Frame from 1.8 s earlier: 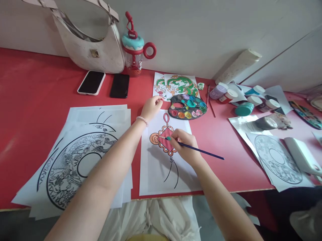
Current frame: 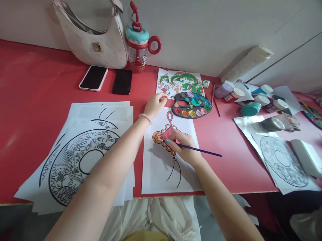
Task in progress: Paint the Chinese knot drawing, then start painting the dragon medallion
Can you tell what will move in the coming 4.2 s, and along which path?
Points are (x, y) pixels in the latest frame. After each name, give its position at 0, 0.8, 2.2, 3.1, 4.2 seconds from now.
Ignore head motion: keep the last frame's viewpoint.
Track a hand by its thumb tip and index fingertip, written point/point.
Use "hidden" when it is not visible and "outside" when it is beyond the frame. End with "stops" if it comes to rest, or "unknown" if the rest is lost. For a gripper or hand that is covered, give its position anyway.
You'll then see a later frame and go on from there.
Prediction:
dark blue paintbrush: (191, 148) (194, 147) (214, 132) (196, 147) (201, 150)
right hand: (169, 140)/(172, 144) (171, 139)/(176, 145) (191, 123)/(196, 130) (173, 137)/(179, 143) (177, 140)/(183, 147)

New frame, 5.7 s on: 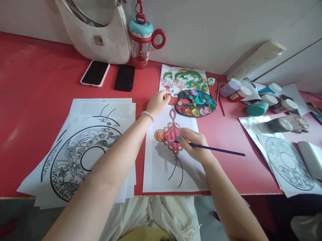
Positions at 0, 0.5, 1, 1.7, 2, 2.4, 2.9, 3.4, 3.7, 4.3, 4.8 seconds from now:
dark blue paintbrush: (207, 148) (204, 147) (203, 145) (213, 119) (219, 120) (229, 176) (228, 188) (226, 187) (226, 188) (229, 189) (228, 189)
right hand: (181, 137)/(188, 144) (181, 134)/(187, 142) (181, 133)/(186, 141) (199, 111)/(203, 116) (202, 112)/(210, 119) (202, 155)/(199, 161) (195, 159)/(195, 172) stops

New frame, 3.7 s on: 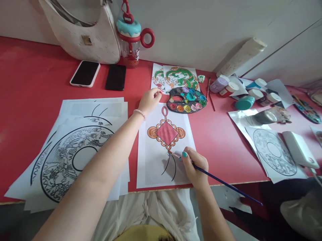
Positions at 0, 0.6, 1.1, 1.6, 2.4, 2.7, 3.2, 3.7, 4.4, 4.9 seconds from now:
dark blue paintbrush: (214, 177) (216, 178) (216, 178) (215, 179) (220, 184) (218, 180) (221, 183) (219, 182) (217, 184) (206, 178)
left hand: (160, 94)/(162, 96) (160, 93)/(162, 96) (160, 93)/(162, 96) (160, 94)/(162, 96) (160, 94)/(162, 97) (160, 94)/(162, 96) (160, 94)/(163, 96) (160, 94)/(163, 96) (155, 66)/(161, 71) (156, 88)/(159, 92)
right hand: (184, 152)/(185, 165) (185, 153)/(187, 166) (185, 153)/(186, 165) (184, 153)/(186, 165) (188, 157)/(192, 171) (188, 155)/(189, 170) (191, 155)/(191, 170) (190, 155)/(190, 169) (190, 156)/(187, 167) (188, 153)/(181, 154)

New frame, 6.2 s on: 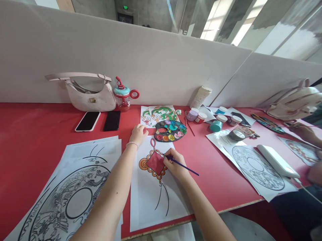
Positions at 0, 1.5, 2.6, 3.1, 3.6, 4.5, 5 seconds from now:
dark blue paintbrush: (177, 163) (178, 165) (180, 144) (182, 152) (181, 153) (186, 152) (185, 150)
right hand: (167, 160)/(166, 159) (168, 161)/(167, 161) (173, 142)/(174, 142) (169, 146)/(174, 153) (169, 147)/(175, 153) (171, 145)/(174, 155) (173, 144)/(176, 154)

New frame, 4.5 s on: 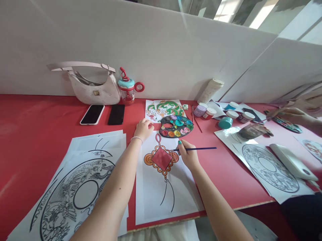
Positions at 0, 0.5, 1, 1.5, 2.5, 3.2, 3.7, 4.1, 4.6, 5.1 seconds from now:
dark blue paintbrush: (194, 149) (193, 147) (188, 145) (189, 144) (186, 148) (196, 145) (195, 147) (192, 153) stops
right hand: (178, 141)/(181, 151) (181, 140)/(183, 151) (177, 137)/(177, 140) (178, 136)/(179, 140) (176, 138)/(174, 142) (183, 134)/(181, 141) (176, 140)/(182, 145) (171, 146)/(177, 148) stops

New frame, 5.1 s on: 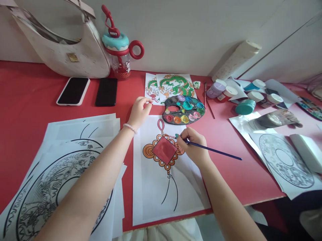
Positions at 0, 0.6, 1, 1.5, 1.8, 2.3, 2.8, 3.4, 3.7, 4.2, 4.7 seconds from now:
dark blue paintbrush: (204, 147) (203, 149) (204, 151) (201, 149) (196, 148) (200, 136) (196, 141) (194, 142) stops
right hand: (178, 137)/(186, 142) (178, 138)/(185, 143) (177, 138)/(185, 143) (177, 138)/(184, 143) (175, 139)/(183, 144) (185, 124)/(189, 128) (176, 133)/(182, 138) stops

